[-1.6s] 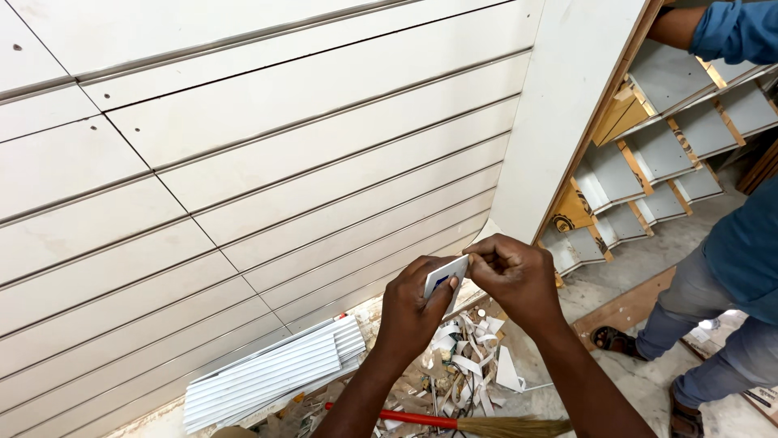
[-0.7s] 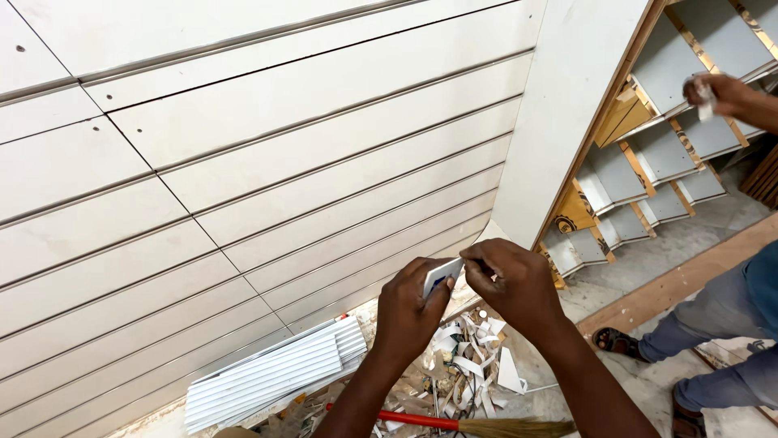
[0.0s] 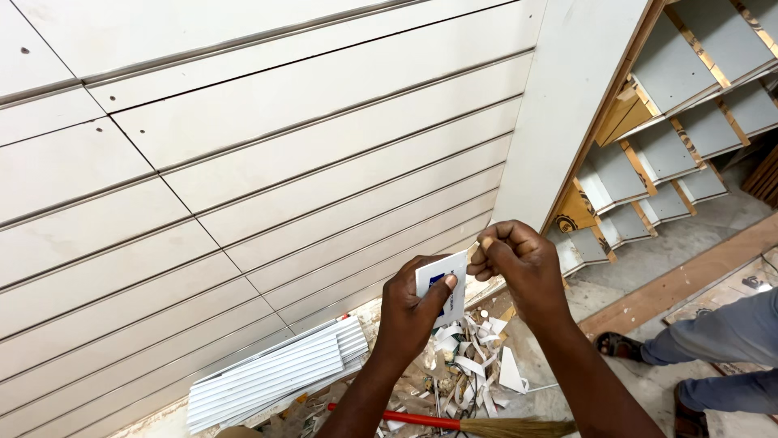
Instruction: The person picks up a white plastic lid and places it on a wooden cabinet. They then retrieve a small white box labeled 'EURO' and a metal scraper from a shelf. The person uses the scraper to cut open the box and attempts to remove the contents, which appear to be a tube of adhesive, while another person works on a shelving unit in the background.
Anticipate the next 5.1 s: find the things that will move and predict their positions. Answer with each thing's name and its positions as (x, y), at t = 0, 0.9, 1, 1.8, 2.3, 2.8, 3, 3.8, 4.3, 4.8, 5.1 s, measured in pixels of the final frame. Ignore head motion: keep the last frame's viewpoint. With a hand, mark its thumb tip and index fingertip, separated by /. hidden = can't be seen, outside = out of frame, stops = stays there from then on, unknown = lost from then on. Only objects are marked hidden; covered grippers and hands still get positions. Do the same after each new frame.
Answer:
white EURO plastic spreader card: (441, 288) (444, 283) (443, 282) (441, 294) (443, 288) (434, 283) (435, 273) (433, 274) (427, 268) (438, 271) (437, 272)
left hand: (451, 279)/(454, 267) (452, 277)/(455, 263) (451, 275)/(454, 261) (448, 282)/(451, 271) (454, 278)/(454, 268) (440, 268)/(440, 254) (444, 263)/(443, 249) (436, 266)/(436, 249) (431, 260)/(432, 245) (450, 268)/(448, 252) (446, 267)/(446, 251)
right hand: (489, 241)/(481, 243) (475, 259)/(471, 255) (472, 260)/(469, 254) (496, 244)/(492, 248) (472, 258)/(472, 258) (486, 250)/(484, 266) (465, 275)/(464, 273) (482, 259)/(484, 264) (465, 268)/(462, 265) (467, 274)/(474, 274) (468, 273)/(474, 274)

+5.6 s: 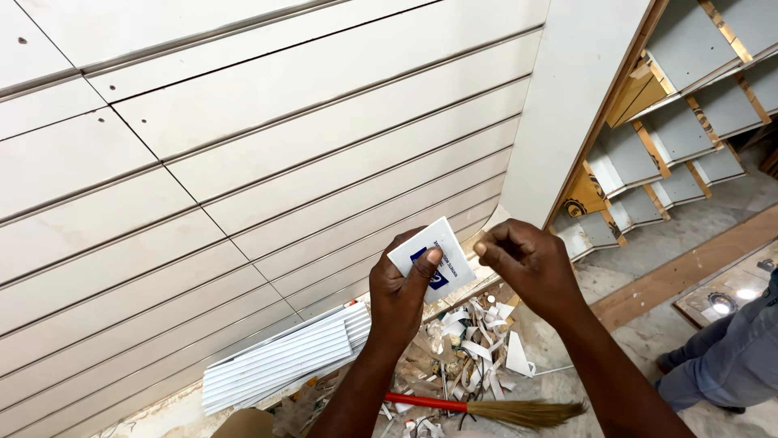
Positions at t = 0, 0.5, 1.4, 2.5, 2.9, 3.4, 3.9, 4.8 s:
white EURO plastic spreader card: (432, 259) (441, 264) (431, 255) (427, 251) (423, 251) (433, 242) (446, 250) (455, 217)
left hand: (435, 252)/(436, 236) (451, 260)/(450, 243) (433, 251)/(432, 232) (419, 241)/(418, 232) (411, 236)/(408, 229) (421, 238)/(420, 220) (442, 249)/(443, 232) (459, 242)/(448, 226)
right hand: (481, 249)/(483, 251) (475, 268)/(475, 263) (476, 267)/(472, 259) (488, 269)/(486, 267) (520, 250)/(511, 257) (481, 263)/(474, 246) (476, 266)/(478, 261) (474, 262)/(486, 252)

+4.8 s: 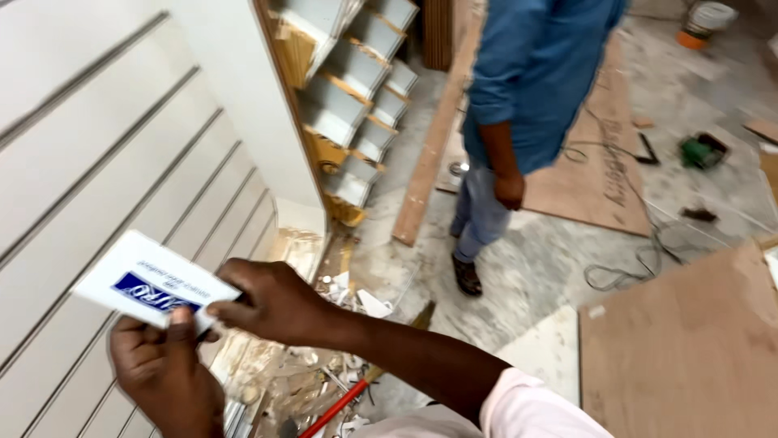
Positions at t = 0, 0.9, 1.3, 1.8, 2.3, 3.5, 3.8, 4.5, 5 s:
white EURO plastic spreader card: (156, 288) (186, 288) (220, 267) (231, 258) (228, 269) (249, 255) (243, 257) (238, 261) (221, 259)
left hand: (182, 309)/(157, 302) (162, 294)/(179, 297) (225, 312)/(212, 282) (218, 286)/(233, 275) (221, 289)/(222, 259) (235, 290)/(246, 287) (221, 290)/(241, 284) (216, 291)/(238, 281) (243, 291)/(235, 280)
right hand: (214, 314)/(223, 293) (212, 328)/(234, 311) (250, 296)/(253, 275) (251, 285)/(252, 266) (240, 294)/(246, 276) (250, 266)/(249, 254) (252, 285)/(243, 257) (242, 288)/(237, 257) (257, 268)/(250, 258)

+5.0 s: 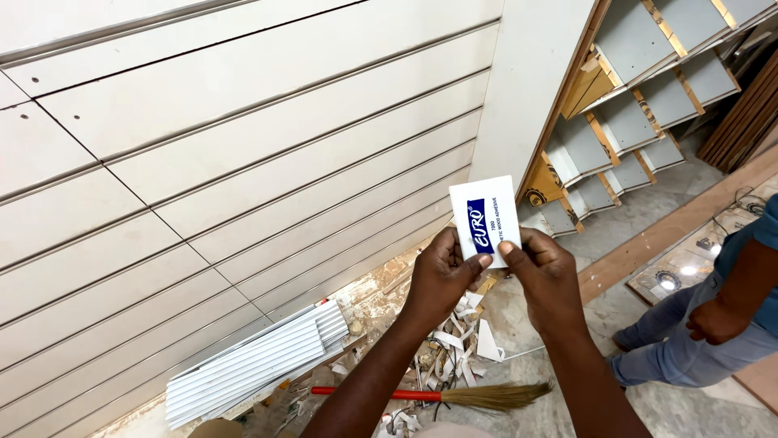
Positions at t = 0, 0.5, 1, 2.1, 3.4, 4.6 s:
white EURO plastic spreader card: (485, 223) (489, 220) (487, 253) (482, 276) (472, 288) (718, 281)
left hand: (488, 256)/(483, 244) (469, 263)/(464, 278) (469, 256)/(466, 247) (478, 262)/(473, 253) (464, 260)/(455, 254) (699, 260)/(694, 255)
right hand: (508, 246)/(500, 236) (509, 240)/(501, 234) (522, 234)/(490, 247) (502, 254)/(495, 244) (488, 256)/(490, 261) (751, 258)/(748, 261)

